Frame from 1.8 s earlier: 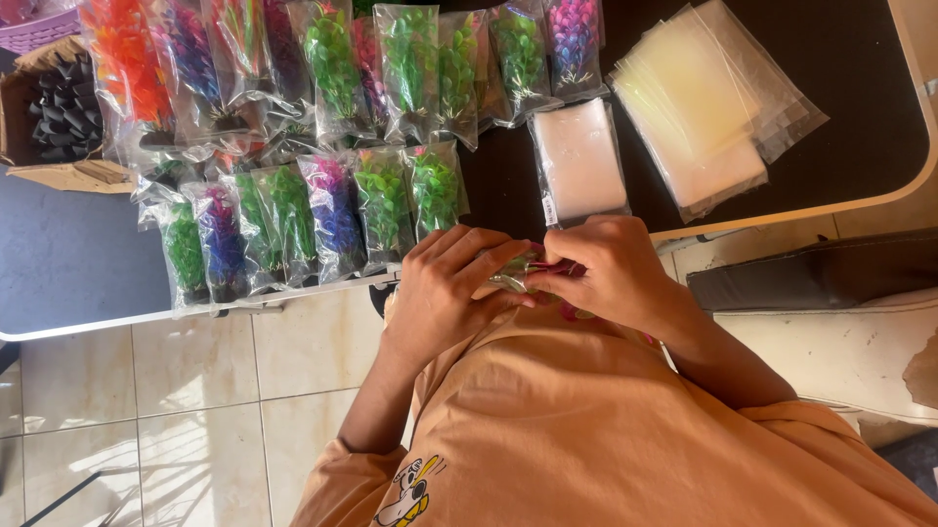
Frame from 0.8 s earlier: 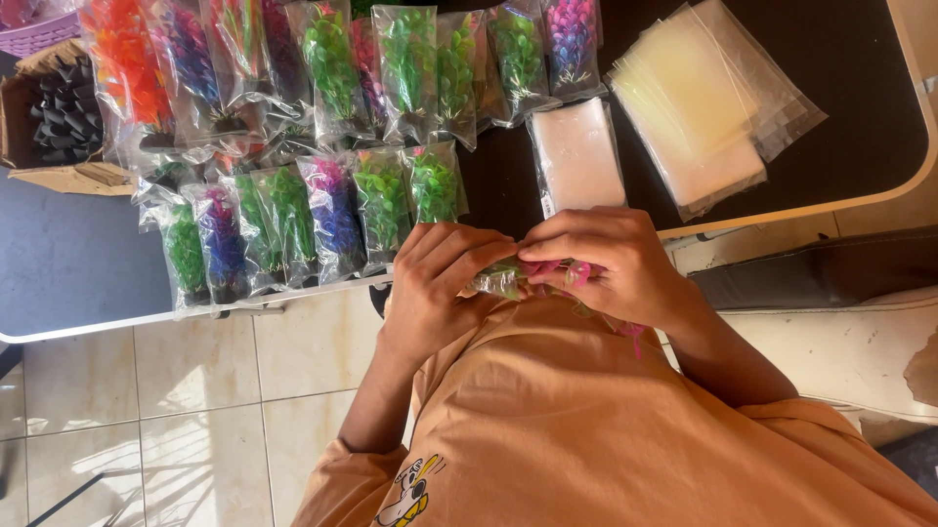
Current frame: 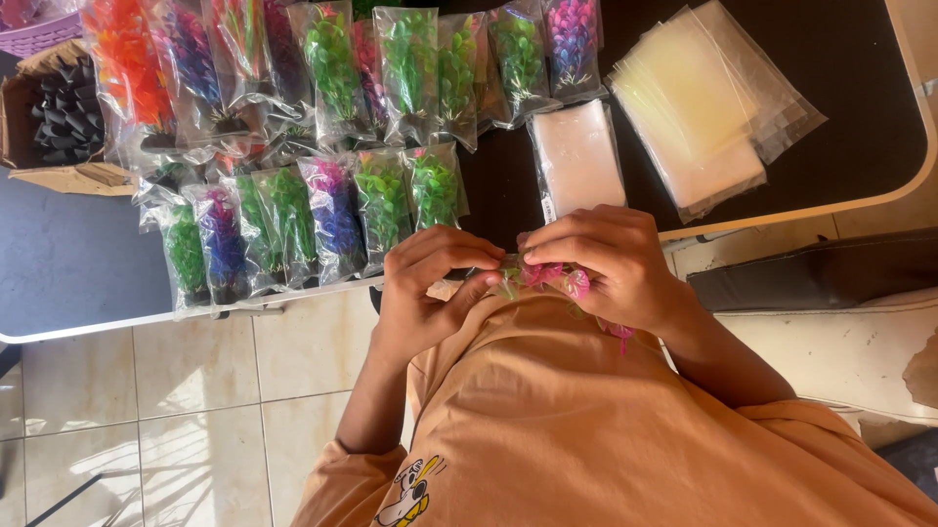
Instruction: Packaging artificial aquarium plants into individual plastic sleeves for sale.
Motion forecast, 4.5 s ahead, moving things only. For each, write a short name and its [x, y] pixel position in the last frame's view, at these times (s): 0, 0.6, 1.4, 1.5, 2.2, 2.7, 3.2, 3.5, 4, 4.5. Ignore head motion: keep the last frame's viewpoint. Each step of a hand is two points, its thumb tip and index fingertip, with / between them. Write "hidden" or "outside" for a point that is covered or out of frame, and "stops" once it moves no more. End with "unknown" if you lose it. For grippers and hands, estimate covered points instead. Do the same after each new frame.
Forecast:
left hand: [507, 275]/[503, 268] [511, 266]/[503, 261] [529, 296]/[522, 247] [526, 288]/[520, 246] [531, 277]/[506, 254] [519, 264]/[508, 261] [527, 273]/[513, 268] [538, 286]/[522, 264] [521, 266]/[512, 257] [533, 293]/[517, 228]
right hand: [525, 266]/[522, 261] [528, 261]/[524, 261] [536, 252]/[535, 253] [530, 259]/[533, 255] [527, 250]/[531, 242] [528, 251]/[524, 235] [534, 252]/[523, 260] [530, 253]/[521, 252] [526, 257]/[516, 246] [529, 235]/[530, 225]

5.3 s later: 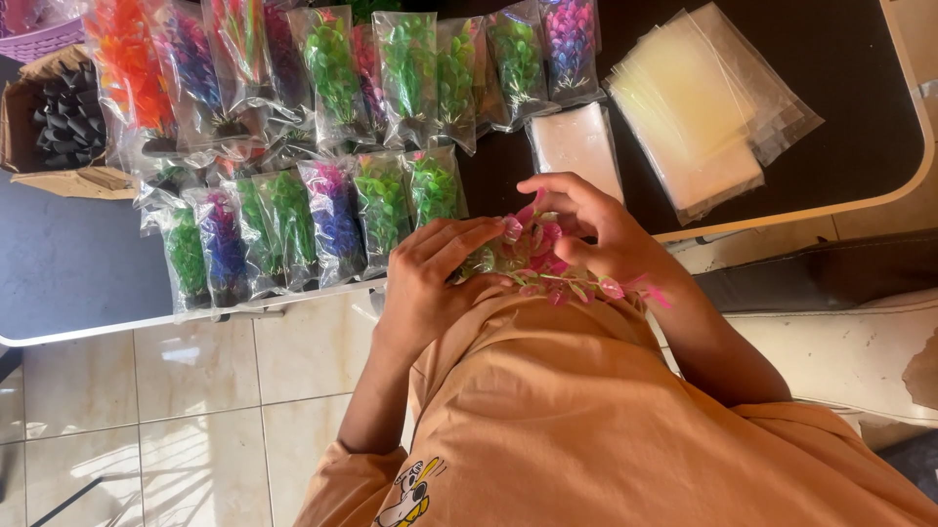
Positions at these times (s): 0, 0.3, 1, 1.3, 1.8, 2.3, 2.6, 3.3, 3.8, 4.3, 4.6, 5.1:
clear plastic sleeve: [475, 265] [464, 262] [473, 262] [473, 265] [478, 268] [482, 271] [482, 271] [472, 261] [476, 256] [485, 260] [491, 256] [375, 320]
left hand: [516, 276]/[506, 225] [506, 266]/[499, 221] [518, 270]/[502, 228] [520, 277]/[502, 232] [516, 271]/[513, 237] [525, 277]/[522, 242] [526, 279]/[520, 242] [516, 270]/[506, 228] [501, 250]/[502, 217] [508, 259]/[512, 229] [510, 264]/[505, 221] [493, 260]/[491, 229]
right hand: [559, 249]/[524, 184] [562, 340]/[538, 194] [519, 305]/[525, 256] [519, 282]/[524, 248] [519, 274]/[527, 247] [525, 264]/[523, 251] [521, 264]/[524, 256] [518, 270]/[510, 249] [525, 255]/[516, 237] [524, 251]/[509, 244] [520, 244]/[506, 242] [514, 243]/[505, 241]

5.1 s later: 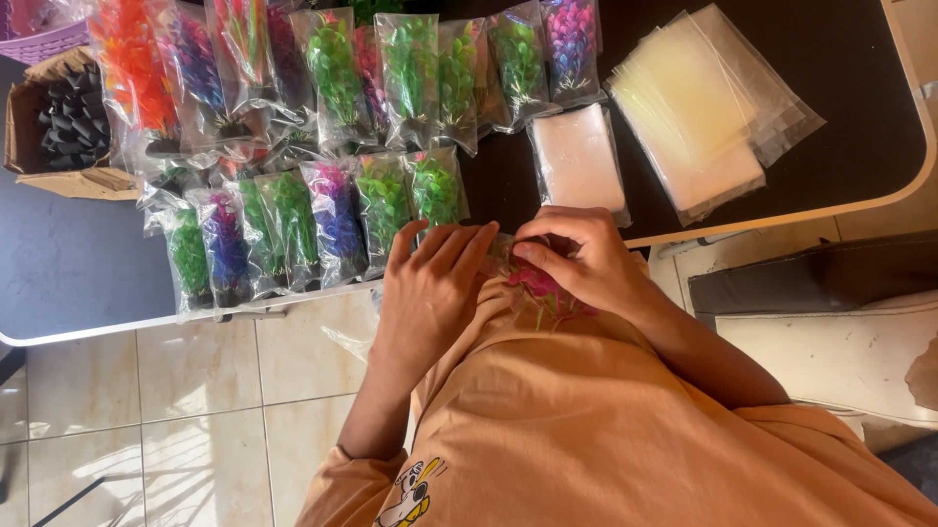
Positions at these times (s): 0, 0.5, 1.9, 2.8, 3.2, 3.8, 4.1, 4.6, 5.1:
pink and green artificial plant: [531, 275] [524, 284] [536, 249] [529, 280] [536, 258] [528, 253] [515, 245] [521, 251] [513, 249]
clear plastic sleeve: [375, 319] [359, 325] [385, 216] [378, 243] [397, 165] [402, 162] [375, 181] [393, 172] [358, 203]
left hand: [494, 260]/[492, 228] [492, 292]/[497, 243] [517, 390]/[507, 373] [332, 228]/[372, 238] [510, 248]/[478, 190] [524, 246]/[500, 214] [511, 237]/[478, 198] [529, 244]/[493, 193] [515, 244]/[484, 199]
right hand: [514, 243]/[505, 240] [506, 252]/[495, 253] [533, 228]/[530, 221] [520, 260]/[516, 249] [532, 236]/[531, 226] [539, 226]/[529, 222] [518, 268]/[519, 223] [517, 237]/[526, 227] [522, 242]/[529, 217]

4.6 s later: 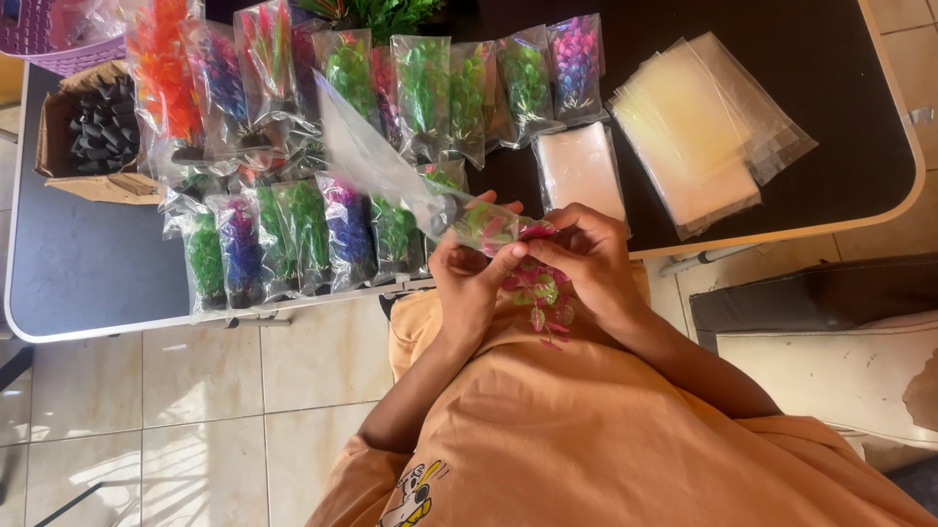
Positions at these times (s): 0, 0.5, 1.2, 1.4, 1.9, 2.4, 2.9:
clear plastic sleeve: [405, 179] [370, 207] [369, 256] [369, 256] [370, 245] [371, 232] [371, 264]
left hand: [532, 249]/[498, 201] [519, 250]/[490, 206] [497, 261]/[487, 218] [481, 261]/[489, 219] [473, 255]/[499, 217] [525, 270]/[497, 214] [522, 254]/[480, 202]

